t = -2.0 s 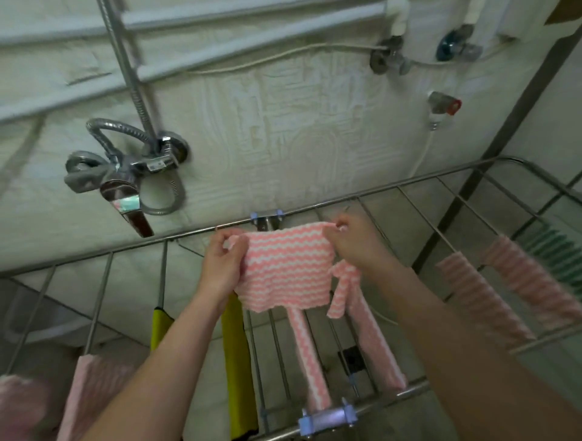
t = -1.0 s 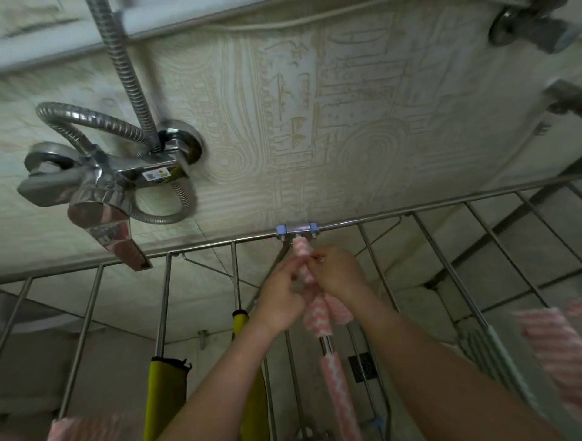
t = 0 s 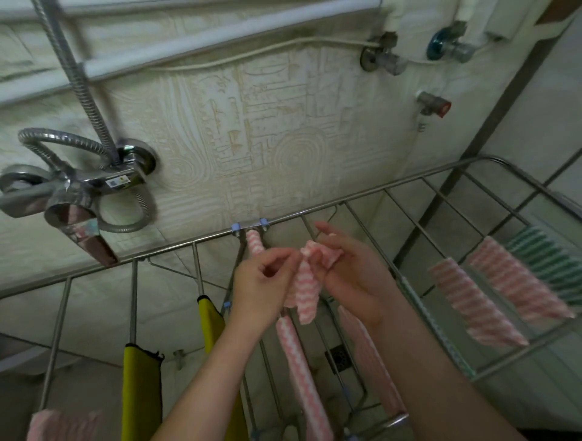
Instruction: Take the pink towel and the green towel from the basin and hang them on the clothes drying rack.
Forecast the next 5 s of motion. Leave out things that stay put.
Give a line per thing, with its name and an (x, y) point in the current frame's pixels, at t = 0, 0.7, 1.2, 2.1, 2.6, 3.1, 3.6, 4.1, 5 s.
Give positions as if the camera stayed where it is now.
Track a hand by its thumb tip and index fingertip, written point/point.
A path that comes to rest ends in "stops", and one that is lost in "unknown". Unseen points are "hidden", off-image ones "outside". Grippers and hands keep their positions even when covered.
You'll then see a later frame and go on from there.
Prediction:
pink striped towel: (309, 277) (353, 261) (361, 232) (366, 217) (363, 219) (388, 243) stops
left hand: (298, 255)/(304, 252) (317, 264)/(313, 261) (331, 201)/(340, 198) (377, 232)/(361, 207) (383, 243)/(372, 227) (399, 283)/(415, 280) outside outside outside
right hand: (315, 241)/(310, 224) (366, 238)/(365, 240) (385, 233)/(382, 239) (375, 237)/(376, 252) (381, 247)/(381, 254) (450, 292)/(434, 282) outside outside outside

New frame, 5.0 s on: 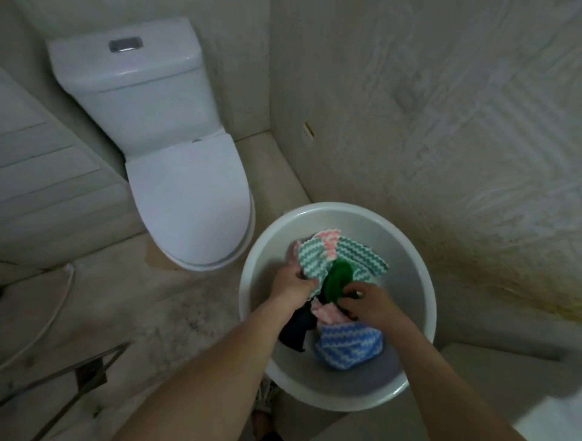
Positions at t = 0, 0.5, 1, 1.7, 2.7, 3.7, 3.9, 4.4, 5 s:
green striped towel: (313, 259) (288, 277) (185, 296) hidden hidden outside outside outside hidden
pink striped towel: (327, 241) (320, 304) (256, 281) outside outside outside outside outside outside
left hand: (316, 281)/(309, 269) (285, 264)/(299, 254) (218, 267)/(209, 261) outside unknown
right hand: (337, 302)/(339, 304) (316, 240)/(298, 247) (214, 250)/(211, 260) outside unknown

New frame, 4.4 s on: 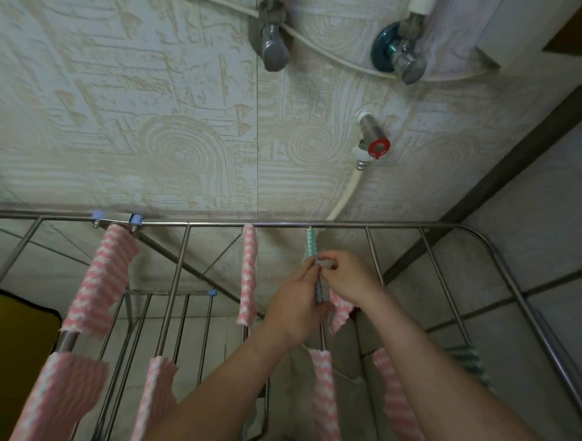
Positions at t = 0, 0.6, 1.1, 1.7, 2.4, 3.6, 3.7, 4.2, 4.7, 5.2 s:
green striped towel: (314, 264) (350, 266) stops
pink striped towel: (340, 309) (357, 302) (338, 321) (399, 303) (498, 286) (427, 267) (426, 263) (425, 270) stops
left hand: (330, 304)/(324, 258) (340, 277)/(350, 292) (377, 277)/(377, 292) (464, 259)/(450, 272) (468, 274)/(486, 256) (446, 292)/(445, 260) (457, 303)/(450, 264) (426, 306)/(430, 290) (413, 391)/(406, 345) (378, 412)/(382, 417)
right hand: (320, 265)/(315, 255) (372, 268)/(365, 256) (357, 321)/(342, 285) (450, 295)/(442, 298) outside/(576, 281) (443, 276)/(439, 282) (444, 276)/(442, 285) (437, 273)/(438, 264) (398, 345)/(396, 342) (418, 404)/(410, 405)

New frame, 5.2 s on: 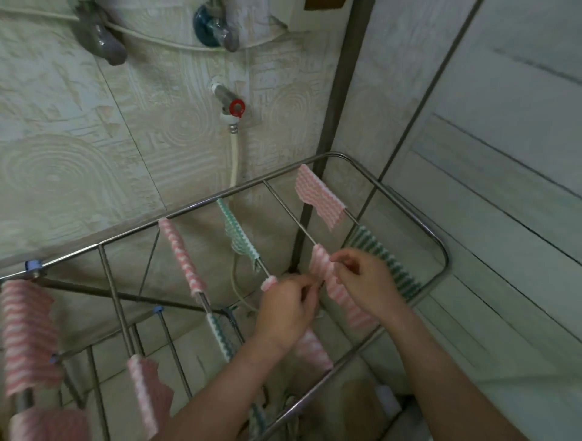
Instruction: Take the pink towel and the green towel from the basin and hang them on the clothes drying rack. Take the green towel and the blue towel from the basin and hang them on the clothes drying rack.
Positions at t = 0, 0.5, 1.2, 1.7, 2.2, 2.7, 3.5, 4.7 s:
left hand: (315, 284)/(320, 286) (373, 420)/(391, 418) outside outside unknown
right hand: (336, 265)/(329, 265) (391, 400)/(383, 383) outside outside unknown

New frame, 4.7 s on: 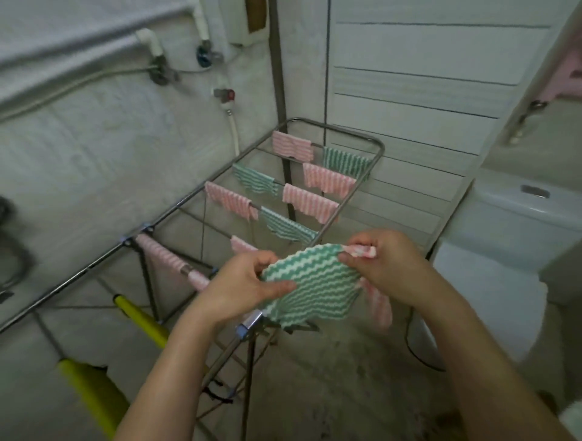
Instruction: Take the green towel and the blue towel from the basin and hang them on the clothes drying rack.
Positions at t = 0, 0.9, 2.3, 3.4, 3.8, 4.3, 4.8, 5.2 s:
green striped towel: (311, 285) (216, 216) (192, 213) (185, 217) stops
pink striped towel: (375, 291) (257, 216) (215, 221) (131, 237) (80, 266) (76, 297) (76, 276) (87, 276)
left hand: (296, 282)/(289, 277) (202, 233)/(188, 207) (215, 224)/(196, 207) (106, 237)/(108, 229) (37, 259)/(36, 255) (23, 261)/(32, 254) outside (29, 288)/(12, 279)
right hand: (336, 256)/(337, 258) (230, 187)/(234, 188) (193, 211)/(184, 212) (104, 206)/(111, 214) (82, 245)/(74, 247) (81, 277)/(77, 281) (118, 245)/(94, 240) (102, 241)/(92, 240)

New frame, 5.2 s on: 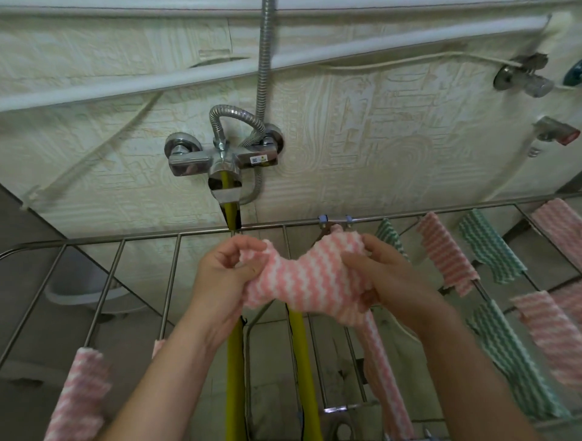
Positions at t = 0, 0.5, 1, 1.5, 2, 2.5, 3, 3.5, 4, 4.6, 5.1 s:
pink striped towel: (309, 277) (295, 276) (287, 260) (290, 253) (289, 254) (288, 261) (288, 261) hidden hidden hidden hidden
left hand: (267, 258)/(266, 246) (274, 280)/(270, 240) (280, 252)/(266, 230) (298, 280)/(290, 246) (302, 293)/(294, 258) (334, 307)/(348, 300) outside unknown
right hand: (345, 255)/(335, 245) (318, 243)/(332, 225) (302, 236)/(306, 236) (289, 263)/(285, 259) (360, 301)/(357, 284) (399, 331)/(394, 328) outside outside unknown

